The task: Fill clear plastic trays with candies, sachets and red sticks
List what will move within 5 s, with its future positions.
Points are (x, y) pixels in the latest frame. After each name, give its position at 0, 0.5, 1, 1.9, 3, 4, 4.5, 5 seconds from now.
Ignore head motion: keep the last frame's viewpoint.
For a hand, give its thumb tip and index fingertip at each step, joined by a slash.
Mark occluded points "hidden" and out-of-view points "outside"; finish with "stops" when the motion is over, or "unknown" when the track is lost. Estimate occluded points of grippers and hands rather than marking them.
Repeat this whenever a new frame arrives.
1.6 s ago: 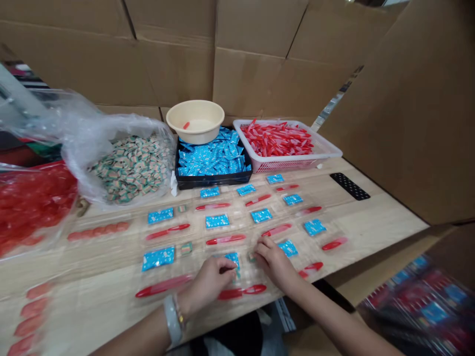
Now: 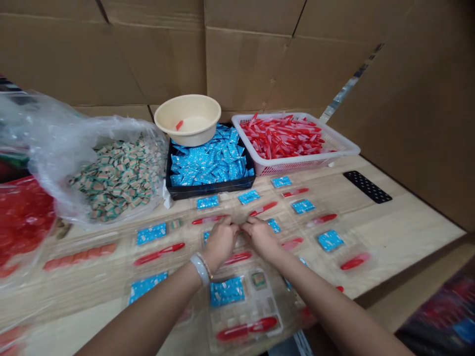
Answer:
small stack of beige-green sachets: (240, 227) (231, 234) hidden hidden hidden hidden hidden hidden
left hand: (237, 230)/(241, 236) (223, 237)/(226, 235) (117, 214)/(123, 218) (123, 209)/(128, 207) (126, 207)/(133, 204) (119, 215)/(130, 212) stops
right hand: (245, 230)/(242, 236) (236, 223)/(233, 226) (134, 202)/(134, 206) (138, 205)/(133, 206) (139, 204)/(131, 203) (134, 209)/(131, 212) (138, 211)/(132, 214) (137, 204)/(132, 207)

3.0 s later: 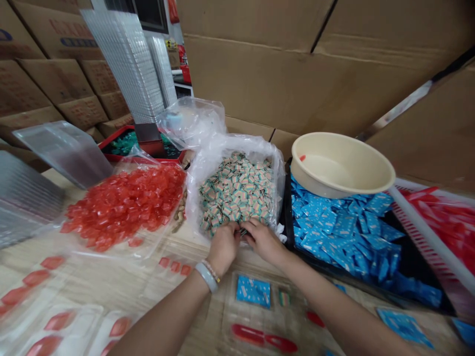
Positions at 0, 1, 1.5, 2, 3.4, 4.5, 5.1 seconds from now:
left hand: (236, 233)/(242, 232) (231, 240)/(237, 240) (233, 239)/(239, 240) (232, 237)/(238, 242) (241, 242)/(247, 245) (224, 244)/(231, 244) (233, 238)/(241, 236)
right hand: (248, 236)/(239, 228) (243, 239)/(238, 239) (244, 243)/(238, 243) (246, 234)/(240, 235) (261, 248)/(248, 247) (245, 233)/(235, 235) (249, 237)/(242, 241)

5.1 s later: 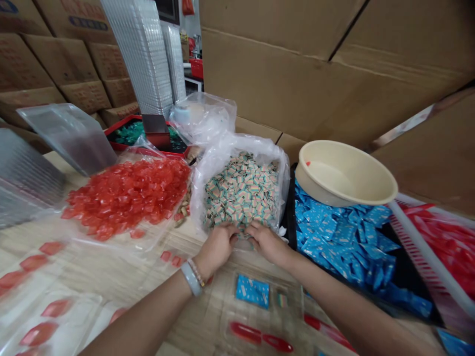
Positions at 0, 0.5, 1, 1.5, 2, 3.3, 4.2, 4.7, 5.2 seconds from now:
small stack of beige-green sachets: hidden hidden hidden hidden hidden (236, 230) (271, 250) (360, 306) (355, 306)
small stack of beige-green sachets: hidden hidden hidden hidden hidden (244, 231) (332, 294) (436, 331) (421, 330)
left hand: (236, 237)/(245, 236) (241, 229)/(247, 232) (247, 231)/(251, 233) (232, 237)/(238, 239) unknown
right hand: (252, 237)/(244, 240) (252, 239)/(245, 240) (262, 238)/(254, 235) (252, 221)/(243, 218) (235, 216)/(226, 212) (248, 237)/(239, 234) (351, 304)/(346, 296) (460, 351)/(444, 339) (437, 345)/(430, 338)

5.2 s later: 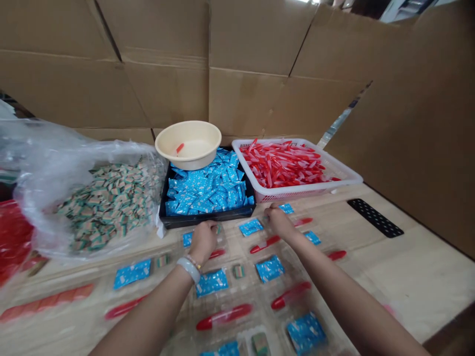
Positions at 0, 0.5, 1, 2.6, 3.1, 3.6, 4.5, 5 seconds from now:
small stack of beige-green sachets: (219, 230) (220, 231) (218, 231) hidden (210, 235) stops
left hand: (216, 227)/(218, 224) (217, 227)/(219, 224) (215, 227)/(217, 225) (106, 250)/(117, 247) (71, 252)/(76, 250) (70, 251)/(82, 251) (75, 244)/(86, 243) (92, 248)/(99, 250)
right hand: (266, 220)/(265, 219) (274, 218)/(269, 220) (225, 232)/(220, 230) (173, 240)/(176, 245) (119, 236)/(119, 235) (117, 240)/(110, 241) (119, 230)/(113, 234) (114, 218)/(104, 225)

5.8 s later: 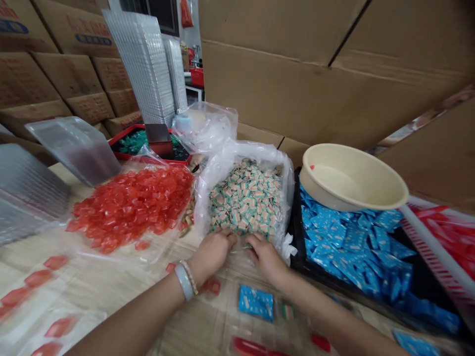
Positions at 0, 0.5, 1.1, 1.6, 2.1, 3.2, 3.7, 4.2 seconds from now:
left hand: (233, 245)/(236, 249) (235, 244)/(238, 248) (238, 245)/(245, 242) (235, 249)/(235, 251) (228, 241)/(232, 240) (230, 246)/(235, 245) (232, 245)/(235, 246) (241, 257)/(244, 258)
right hand: (252, 250)/(244, 248) (248, 248)/(239, 244) (245, 248)/(237, 246) (242, 250)/(237, 251) (247, 247)/(239, 243) (240, 221)/(231, 218) (242, 226)/(235, 222) (253, 246)/(246, 241)

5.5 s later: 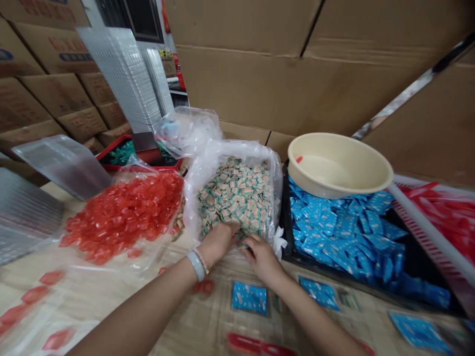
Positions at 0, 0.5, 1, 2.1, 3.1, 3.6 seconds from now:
small stack of beige-green sachets: (237, 235) (237, 239) (236, 240) outside hidden hidden
small stack of beige-green sachets: (244, 244) (244, 243) (244, 242) hidden outside outside
left hand: (235, 238)/(241, 238) (237, 244)/(243, 243) (239, 241)/(243, 248) unknown
right hand: (245, 248)/(239, 248) (246, 248)/(238, 241) (246, 249)/(237, 239) unknown

